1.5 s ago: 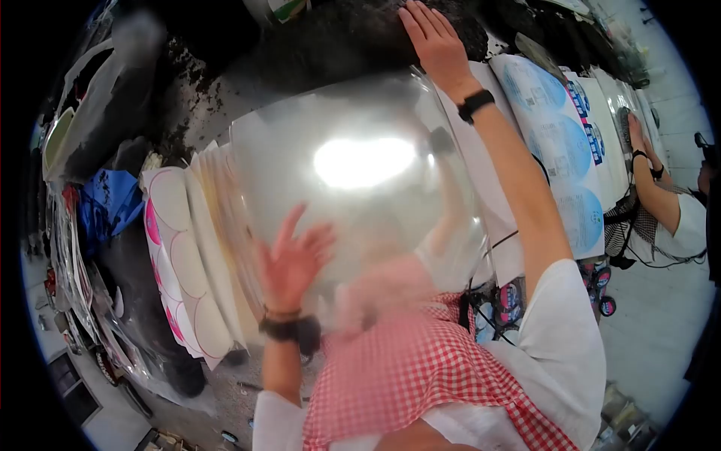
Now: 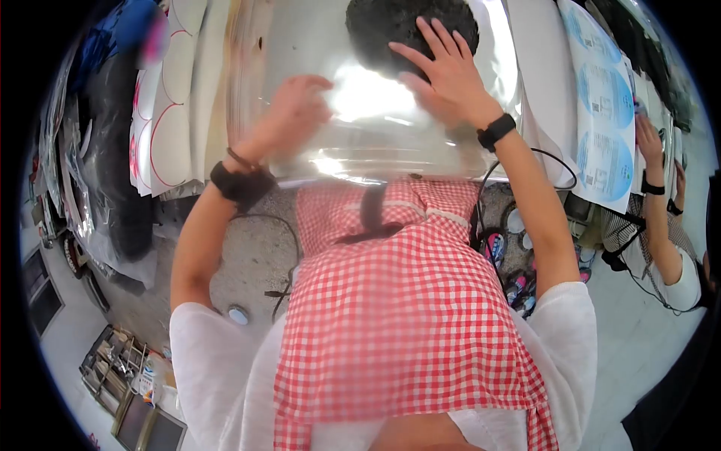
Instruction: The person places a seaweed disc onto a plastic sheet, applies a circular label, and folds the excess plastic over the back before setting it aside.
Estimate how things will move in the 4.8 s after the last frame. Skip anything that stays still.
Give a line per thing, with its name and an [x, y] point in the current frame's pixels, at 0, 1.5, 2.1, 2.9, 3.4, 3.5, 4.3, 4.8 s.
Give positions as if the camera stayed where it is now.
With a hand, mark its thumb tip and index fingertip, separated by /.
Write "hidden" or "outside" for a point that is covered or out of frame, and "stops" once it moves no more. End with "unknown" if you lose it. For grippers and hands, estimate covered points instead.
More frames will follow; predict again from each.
dark round seaweed disc: [410, 29] [415, 15] [418, 17] [414, 32] [417, 28] [421, 32] [418, 39] [419, 38]
clear plastic wrapping sheet: [377, 73] [417, 9] [419, 13] [414, 32] [417, 28] [421, 32] [418, 39] [419, 38]
left hand: [326, 119]/[320, 117] [418, 35]/[415, 19] [422, 12]/outside [434, 18]/outside [438, 32]/[442, 22] [435, 34]/[436, 26] [431, 29]/[427, 23] [429, 27]/[426, 21]
right hand: [404, 76]/[396, 48] [418, 38]/[431, 16] [419, 26]/[433, 3] [419, 32]/[417, 17] [433, 44]/[451, 21] [441, 54]/[454, 29] [587, 168]/[591, 167] [594, 167]/[601, 168]

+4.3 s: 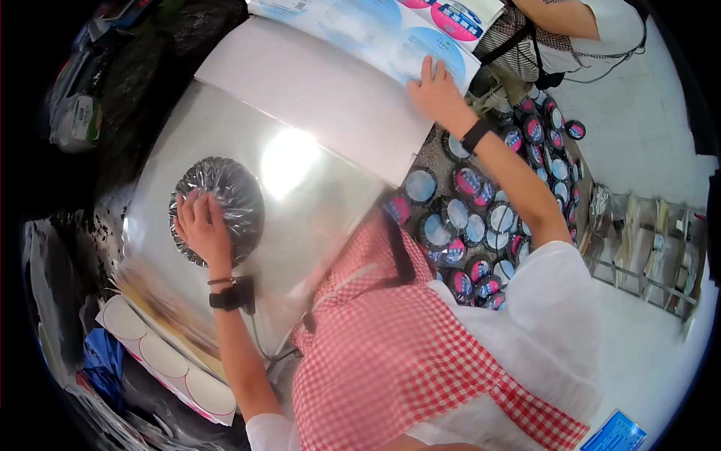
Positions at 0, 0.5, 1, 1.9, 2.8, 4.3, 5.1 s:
dark round seaweed disc: [217, 212] [217, 211] [213, 214] [208, 225] [212, 227] stops
clear plastic wrapping sheet: [217, 212] [217, 211] [213, 214] [208, 225] [212, 227] stops
round light blue label: [429, 59] [427, 53] [549, 28] [197, 224] [205, 230] hidden hidden
round pink and blue label: hidden hidden hidden hidden hidden [121, 392] [201, 234]
left hand: [212, 199]/[208, 194] [210, 199]/[206, 193] [210, 200]/[196, 193] [206, 215]/[198, 203] [211, 255]/[185, 250] [138, 414]/[133, 406] [223, 240]/[196, 222]
right hand: [423, 87]/[425, 81] [425, 80]/[430, 71] [545, 40]/[531, 39] [192, 215]/[182, 193] [233, 194]/[232, 152] [240, 223]/[215, 190] [243, 212]/[225, 179]

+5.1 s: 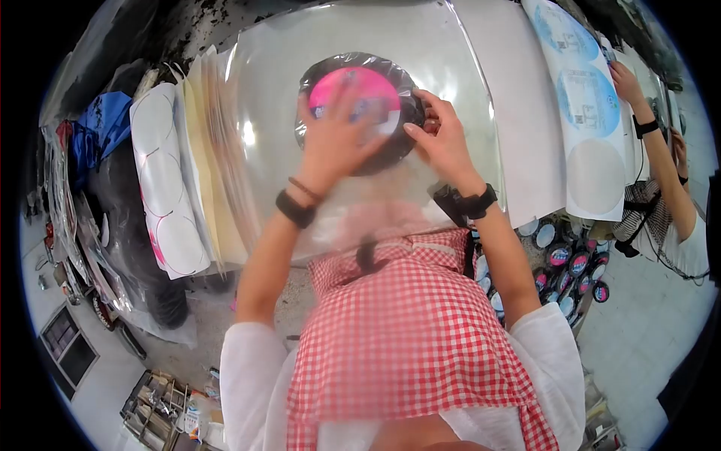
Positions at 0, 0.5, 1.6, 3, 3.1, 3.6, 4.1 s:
dark round seaweed disc: hidden hidden [363, 140] [359, 113] [358, 107] [360, 101] [357, 96]
clear plastic wrapping sheet: hidden [363, 121] [363, 121] [364, 112] [365, 108] [362, 98] [357, 91]
left hand: [368, 133]/[361, 96] [144, 322]/[104, 286] [325, 132]/[303, 115] [380, 141]/[338, 113] [377, 132]/[340, 104] [375, 126]/[366, 94] [354, 113]/[350, 92]
right hand: [404, 130]/[415, 91] outside [404, 118]/[419, 90] [376, 138]/[385, 130] [377, 133]/[378, 114] [362, 126]/[364, 103] [369, 114]/[373, 86]

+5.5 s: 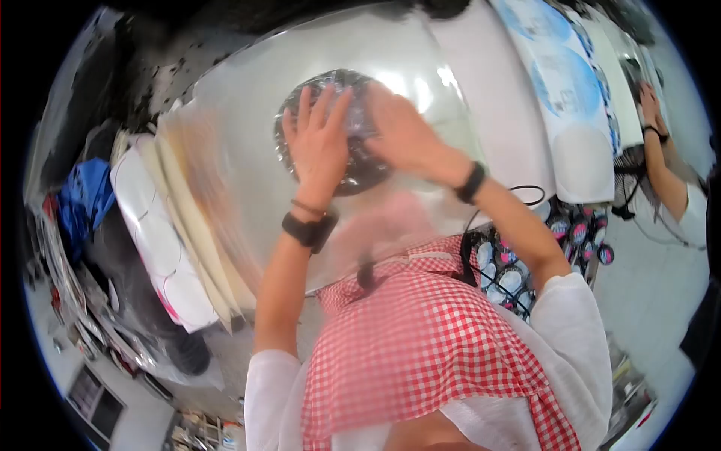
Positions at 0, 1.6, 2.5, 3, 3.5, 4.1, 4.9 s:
dark round seaweed disc: [337, 132] [341, 136] [342, 136] [337, 137] [348, 142] [354, 141] [353, 137]
clear plastic wrapping sheet: [337, 132] [340, 135] [344, 135] [339, 134] [352, 138] [357, 137] [356, 133]
round light blue label: [567, 81] [391, 96] [334, 138] [336, 136] hidden hidden hidden
left hand: [336, 121]/[342, 92] [351, 125]/[342, 102] [275, 148]/[268, 119] [318, 167]/[292, 145] [168, 259]/[146, 268] [197, 260]/[168, 244] [204, 291]/[198, 291]
right hand: [360, 143]/[357, 94] [442, 134]/[423, 103] [311, 144]/[300, 112] [391, 124]/[413, 86] [382, 168]/[351, 166] [384, 173]/[357, 170] [384, 175]/[356, 169]

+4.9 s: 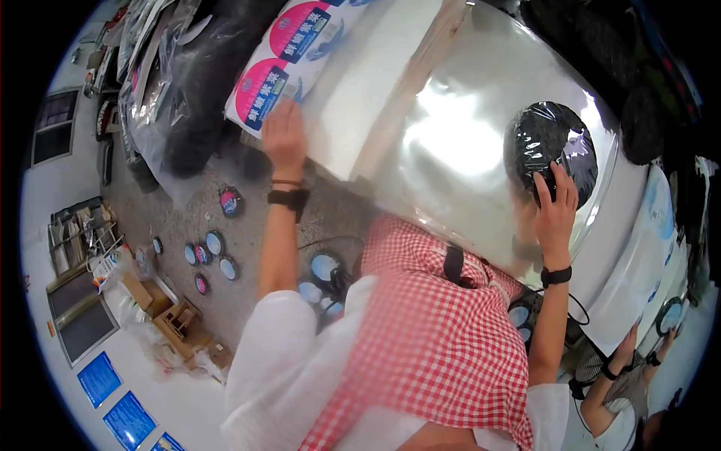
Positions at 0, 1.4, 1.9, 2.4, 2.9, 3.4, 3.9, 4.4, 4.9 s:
dark round seaweed disc: hidden hidden hidden [637, 123] [644, 118] [606, 177] [542, 154] stops
clear plastic wrapping sheet: hidden hidden hidden [502, 145] [502, 145] [502, 145] [502, 145] [492, 156] [495, 157]
round pink and blue label: [266, 95] [588, 148] [577, 152] hidden hidden hidden hidden hidden hidden
left hand: [298, 111]/[295, 105] [532, 164]/[559, 155] [538, 118]/[541, 93] [473, 33]/[533, 22] [567, 96]/[571, 105] [569, 127]/[553, 111] [533, 124]/[507, 104] [445, 202]/[441, 191] [489, 180]/[480, 174]
right hand: [540, 196]/[538, 173] [567, 181]/[588, 164] [571, 187]/[589, 166] [647, 140]/[660, 159] [661, 130]/[661, 131] [641, 195]/[638, 184] [557, 166]/[573, 151] [532, 174]/[546, 157] [536, 182]/[542, 168]

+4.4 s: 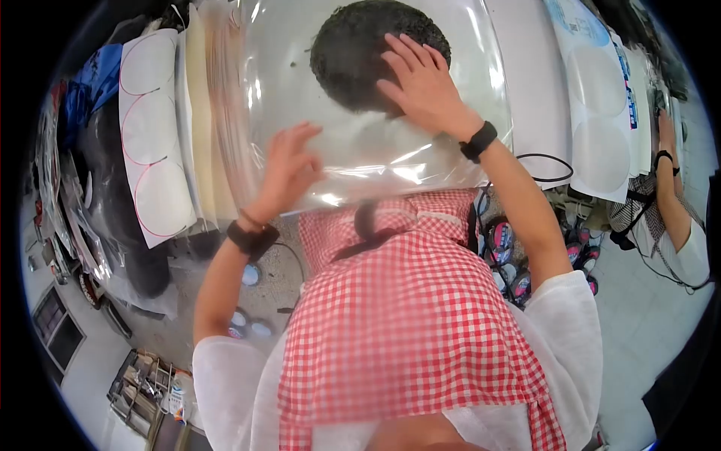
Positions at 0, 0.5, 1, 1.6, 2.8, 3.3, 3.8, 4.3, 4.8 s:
dark round seaweed disc: [379, 56] [378, 57] [374, 51] [374, 44] [375, 43] [374, 42] [383, 39] [385, 38] [378, 45]
clear plastic wrapping sheet: [372, 90] [370, 90] [368, 68] [367, 60] [369, 60] [369, 66] [355, 69] [354, 75] [365, 64]
round light blue label: [578, 20] [578, 20] [578, 20] [578, 20] [578, 20] [578, 20] [578, 20] [588, 23] [611, 9]
left hand: [322, 175]/[312, 168] [332, 129]/[323, 131] [399, 81]/[362, 47] [384, 68]/[378, 36] [376, 46]/[360, 21] [382, 37]/[367, 4] [404, 45]/[392, 33] [395, 35]/[391, 31] [392, 36]/[379, 24]
right hand: [383, 85]/[387, 57] [394, 88]/[389, 70] [404, 74]/[409, 52] [388, 66]/[397, 38] [375, 64]/[373, 35] [371, 57]/[365, 29] [422, 41]/[423, 18] [565, 22]/[572, 24] [602, 14]/[605, 11]

